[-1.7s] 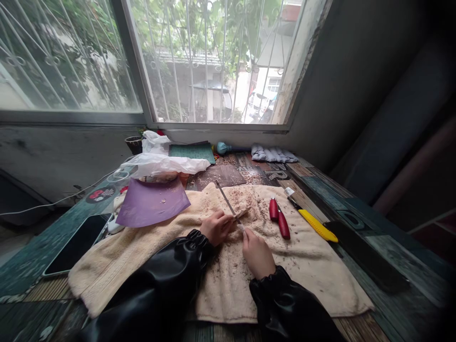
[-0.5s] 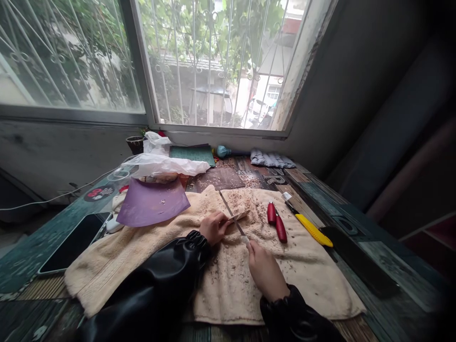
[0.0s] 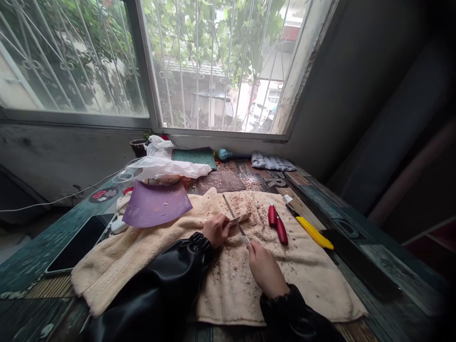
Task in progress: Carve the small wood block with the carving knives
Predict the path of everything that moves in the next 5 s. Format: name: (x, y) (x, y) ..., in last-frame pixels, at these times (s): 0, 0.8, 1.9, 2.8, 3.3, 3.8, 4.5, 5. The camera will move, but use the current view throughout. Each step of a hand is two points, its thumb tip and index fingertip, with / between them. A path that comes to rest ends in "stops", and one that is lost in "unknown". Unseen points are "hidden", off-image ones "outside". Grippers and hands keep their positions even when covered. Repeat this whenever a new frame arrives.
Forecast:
thin metal file: (237, 221) (237, 224) (235, 220) (231, 213) (238, 218) (245, 231) (233, 214) (232, 214)
small slender wood block: (239, 219) (237, 219) (239, 223) (239, 223) (250, 229) (244, 225) (239, 220) (239, 221)
left hand: (231, 224)/(229, 226) (230, 223)/(228, 225) (232, 228)/(231, 229) (233, 228)/(232, 230) (240, 233)/(238, 234) (236, 229)/(233, 231) stops
right hand: (250, 245)/(246, 252) (252, 249)/(248, 255) (251, 244)/(247, 249) (246, 235)/(243, 240) (253, 243)/(249, 247) (261, 260)/(256, 265) (247, 237)/(244, 242) (246, 235)/(243, 241)

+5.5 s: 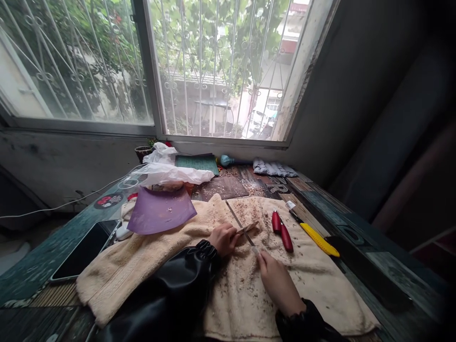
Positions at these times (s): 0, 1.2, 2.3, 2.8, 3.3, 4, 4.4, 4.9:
small slender wood block: (247, 229) (245, 227) (242, 225) (239, 222) (243, 226) stops
right hand: (259, 255)/(256, 264) (263, 263)/(260, 271) (263, 268)/(259, 275) (258, 258)/(253, 264) (252, 244)/(250, 251) (252, 243)/(249, 249) (257, 251)/(254, 259) (262, 258)/(259, 266)

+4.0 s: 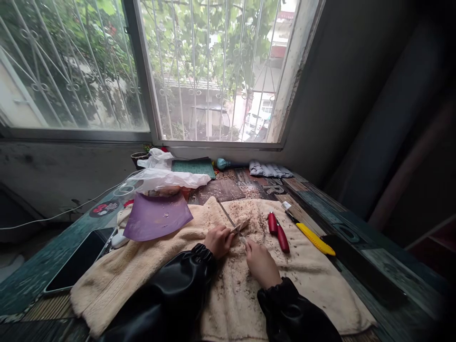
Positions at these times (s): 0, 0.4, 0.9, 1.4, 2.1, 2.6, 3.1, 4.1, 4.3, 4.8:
thin metal file: (233, 224) (238, 230) (240, 234) (235, 227) (234, 227) (234, 227) (235, 226) (236, 232) (237, 233) (235, 226)
left hand: (233, 234)/(230, 239) (233, 235)/(231, 240) (234, 235)/(229, 241) (233, 234)/(231, 238) (234, 234)/(240, 228) (234, 235)/(240, 228) (234, 236)/(242, 227) (232, 233)/(230, 232) (232, 234)/(230, 234) (233, 236)/(232, 236)
right hand: (248, 245)/(246, 251) (253, 253)/(251, 261) (258, 259)/(256, 268) (251, 249)/(249, 256) (251, 249)/(249, 257) (251, 250)/(250, 257) (251, 250)/(249, 258) (253, 257)/(249, 266) (255, 259)/(252, 269) (248, 245)/(245, 252)

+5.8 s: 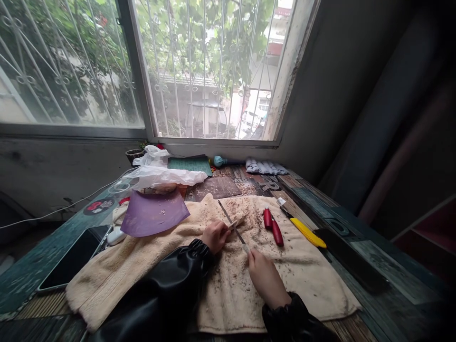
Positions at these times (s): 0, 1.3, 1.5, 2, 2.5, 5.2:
right hand: (249, 253)/(246, 262) (245, 243)/(242, 250) (243, 243)/(240, 249) (241, 239)/(238, 244) (240, 237)/(237, 241) (247, 251)/(244, 261)

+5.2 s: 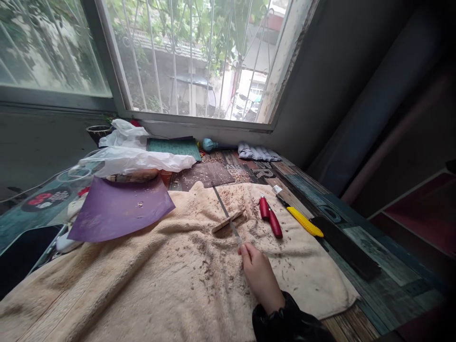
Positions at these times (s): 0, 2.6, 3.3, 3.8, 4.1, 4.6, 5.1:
right hand: (244, 247)/(240, 258) (243, 243)/(240, 253) (246, 248)/(241, 250) (238, 235)/(233, 240) (246, 252)/(240, 256) (247, 253)/(241, 259) (240, 242)/(235, 248)

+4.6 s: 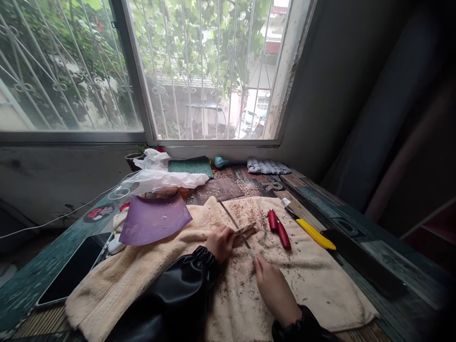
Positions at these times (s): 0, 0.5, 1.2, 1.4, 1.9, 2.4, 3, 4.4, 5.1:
thin metal file: (238, 230) (238, 228) (236, 226) (243, 239) (238, 228) (232, 222) (237, 231) (244, 239) (243, 239)
right hand: (257, 261)/(252, 268) (251, 251)/(247, 257) (251, 251)/(247, 256) (264, 272)/(259, 280) (252, 252)/(247, 259) (249, 245)/(245, 250) (256, 258)/(253, 266) (264, 270)/(261, 280) (264, 273)/(260, 282)

